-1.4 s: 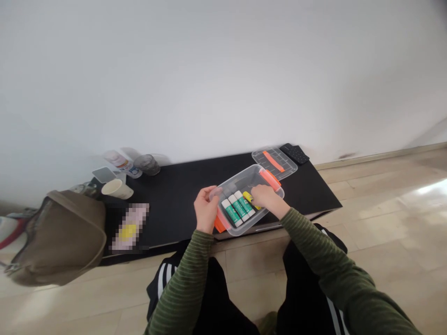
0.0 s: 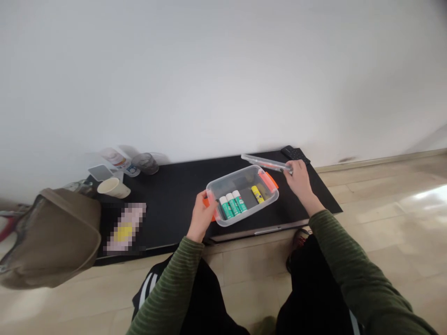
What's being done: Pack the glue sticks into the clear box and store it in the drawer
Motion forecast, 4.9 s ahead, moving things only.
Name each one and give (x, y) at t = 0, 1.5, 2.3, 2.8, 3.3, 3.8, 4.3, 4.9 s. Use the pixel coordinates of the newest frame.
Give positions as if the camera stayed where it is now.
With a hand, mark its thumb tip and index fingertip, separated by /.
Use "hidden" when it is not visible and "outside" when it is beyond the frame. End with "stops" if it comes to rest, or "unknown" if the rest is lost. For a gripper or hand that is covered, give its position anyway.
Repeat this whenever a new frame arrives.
clear lid with orange handle: (266, 163) (247, 188) stops
left hand: (217, 201)/(211, 191) (221, 192)/(211, 181) (224, 193)/(223, 190) (224, 193)/(223, 188) (222, 193)/(221, 186) (222, 193)/(219, 187) (224, 200)/(220, 195) (224, 201)/(219, 197)
right hand: (286, 170)/(285, 166) (265, 171)/(263, 171) (268, 186)/(266, 187) (269, 186)/(270, 181) (268, 185)/(269, 180) (272, 183)/(272, 177) (281, 227)/(282, 226) (267, 224)/(266, 226)

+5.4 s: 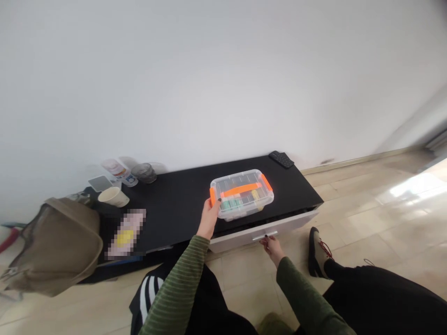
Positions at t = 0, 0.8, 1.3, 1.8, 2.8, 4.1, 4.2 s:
clear plastic box with orange latches: (242, 197) (249, 223) (260, 263) (243, 254) (238, 227) stops
clear lid with orange handle: (241, 191) (248, 215) (260, 261) (242, 250) (238, 225) stops
white cabinet drawer: (264, 232) (271, 252) stops
green glue stick: (225, 206) (228, 228) (238, 250) hidden hidden hidden hidden
green glue stick: (232, 204) (235, 226) (252, 245) hidden hidden hidden hidden
green glue stick: (237, 203) (242, 226) (261, 243) hidden hidden hidden hidden
yellow glue stick: (255, 195) (263, 223) (269, 240) hidden hidden hidden hidden
left hand: (221, 198)/(219, 197) (219, 222)/(214, 220) (234, 272)/(228, 263) (223, 261)/(222, 259) (245, 297)/(241, 310) (230, 214)/(224, 191) (227, 213)/(220, 189)
right hand: (264, 236)/(268, 237) (289, 229)/(281, 226) (284, 241)/(278, 236) unknown

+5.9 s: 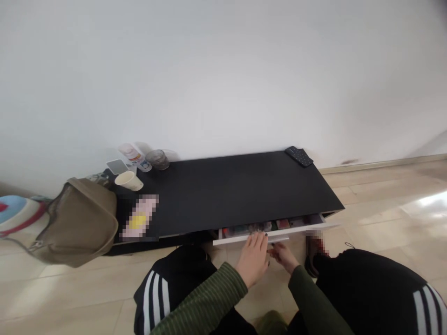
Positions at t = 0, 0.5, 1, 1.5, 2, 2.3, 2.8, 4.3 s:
clear plastic box with orange latches: (248, 229) (253, 252) (273, 263) (320, 254) (283, 205) (266, 191) (260, 189) (241, 183)
clear lid with orange handle: (248, 227) (252, 249) (270, 262) (316, 250) (283, 199) (265, 185) (259, 184) (276, 162)
white cabinet drawer: (272, 232) (279, 250) (280, 255) (252, 258) (265, 233) (268, 227) stops
left hand: (269, 261)/(267, 237) (272, 292)/(267, 292) (281, 326)/(278, 313) (279, 299)/(275, 291) (260, 242)/(260, 233) (218, 201)/(222, 205) (232, 180)/(229, 177) (210, 182)/(214, 181)
right hand: (268, 243)/(274, 248) (274, 242)/(273, 238) (280, 252)/(283, 245) (335, 233)/(341, 219) (308, 189)/(312, 188) (290, 181)/(293, 183) (281, 175)/(283, 185) (306, 161)/(314, 151)

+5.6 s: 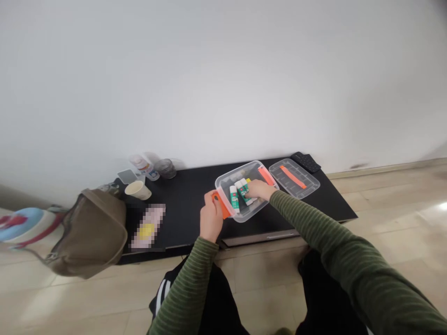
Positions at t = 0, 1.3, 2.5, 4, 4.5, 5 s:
clear plastic box with orange latches: (244, 192) (229, 189) stops
green glue stick: (235, 200) (260, 214) (275, 192) (280, 192) stops
green glue stick: (242, 191) (261, 206) (278, 188) (284, 187) stops
green glue stick: (247, 187) (241, 188) (241, 188) (229, 175) (266, 218) (282, 194)
yellow glue stick: (249, 181) (247, 187) (247, 187) (229, 166) (263, 209) (283, 186)
yellow glue cap: (248, 180) (244, 183) (244, 183) (223, 164) (258, 208) (265, 202)
white glue cap: (243, 182) (238, 184) (238, 184) (222, 173) hidden hidden
white glue cap: (233, 190) (254, 208) (270, 194) hidden (276, 186) (276, 186)
white glue cap: (238, 185) (251, 205) hidden hidden (272, 182) (272, 182)
left hand: (215, 199)/(216, 193) (252, 212)/(249, 203) (270, 202)/(263, 198) (251, 204)/(255, 202) (262, 207)/(259, 204) unknown
right hand: (245, 197)/(248, 193) (257, 216)/(254, 205) (274, 197)/(280, 190) (237, 183)/(236, 170) (268, 219)/(262, 208) (283, 198)/(282, 189)

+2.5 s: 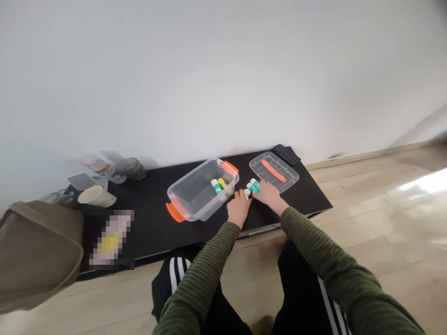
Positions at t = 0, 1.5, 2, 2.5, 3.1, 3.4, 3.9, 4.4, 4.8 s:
green glue stick: (217, 187) (200, 175) (243, 217) (260, 191) (259, 181) stops
yellow glue stick: (224, 185) (199, 165) (240, 209) (261, 183) (261, 175) (262, 175) (263, 177) stops
yellow glue cap: (221, 181) (192, 163) (233, 209) (242, 201) (251, 195) (250, 191) (245, 194) stops
white glue cap: (214, 182) (192, 173) hidden hidden hidden (246, 192) (239, 194) stops
left hand: (249, 199)/(242, 196) (226, 204)/(232, 202) (237, 207)/(235, 204) unknown
right hand: (253, 194)/(260, 186) (210, 183)/(209, 169) (245, 218)/(240, 207) (262, 195)/(261, 186) (256, 183)/(264, 178) (254, 186)/(263, 176) (259, 187)/(264, 178) (253, 225)/(255, 223) (261, 180)/(265, 214)

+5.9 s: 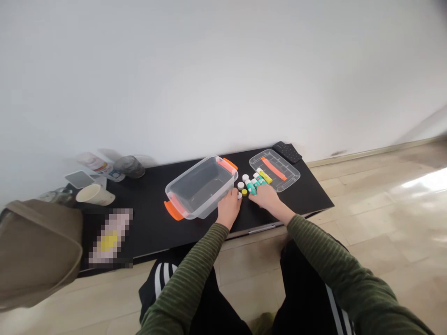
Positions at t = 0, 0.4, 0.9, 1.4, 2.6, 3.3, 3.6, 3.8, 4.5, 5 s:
green glue stick: (251, 189) (253, 193) (249, 201) (249, 202) (254, 196) (251, 190) (249, 193) stops
yellow glue stick: (265, 176) (265, 176) (265, 176) (265, 176) (265, 176) (265, 176) (262, 173) (262, 174) (251, 185) (249, 196)
yellow glue cap: (244, 193) (244, 193) (244, 193) (244, 193) (243, 192) (243, 192) (242, 198) (241, 198) (234, 193) (236, 196)
white glue cap: (239, 195) (240, 195) (235, 195) (235, 198) (248, 188) (247, 184) stops
left hand: (240, 199)/(239, 195) (239, 195)/(239, 193) (231, 193)/(232, 193) (234, 195)/(235, 195) (245, 196)/(246, 187) (241, 199)/(245, 196) (241, 200)/(244, 196) (241, 201)/(244, 195) (233, 192)/(236, 193) (233, 194)/(235, 196)
right hand: (251, 194)/(255, 197) (256, 201)/(259, 201) (255, 208)/(257, 205) (256, 206)/(255, 202) (255, 205)/(260, 203) (250, 198)/(255, 192) (265, 177)/(266, 175) (267, 178)/(269, 178) (257, 189)/(256, 185) (257, 200)/(252, 195)

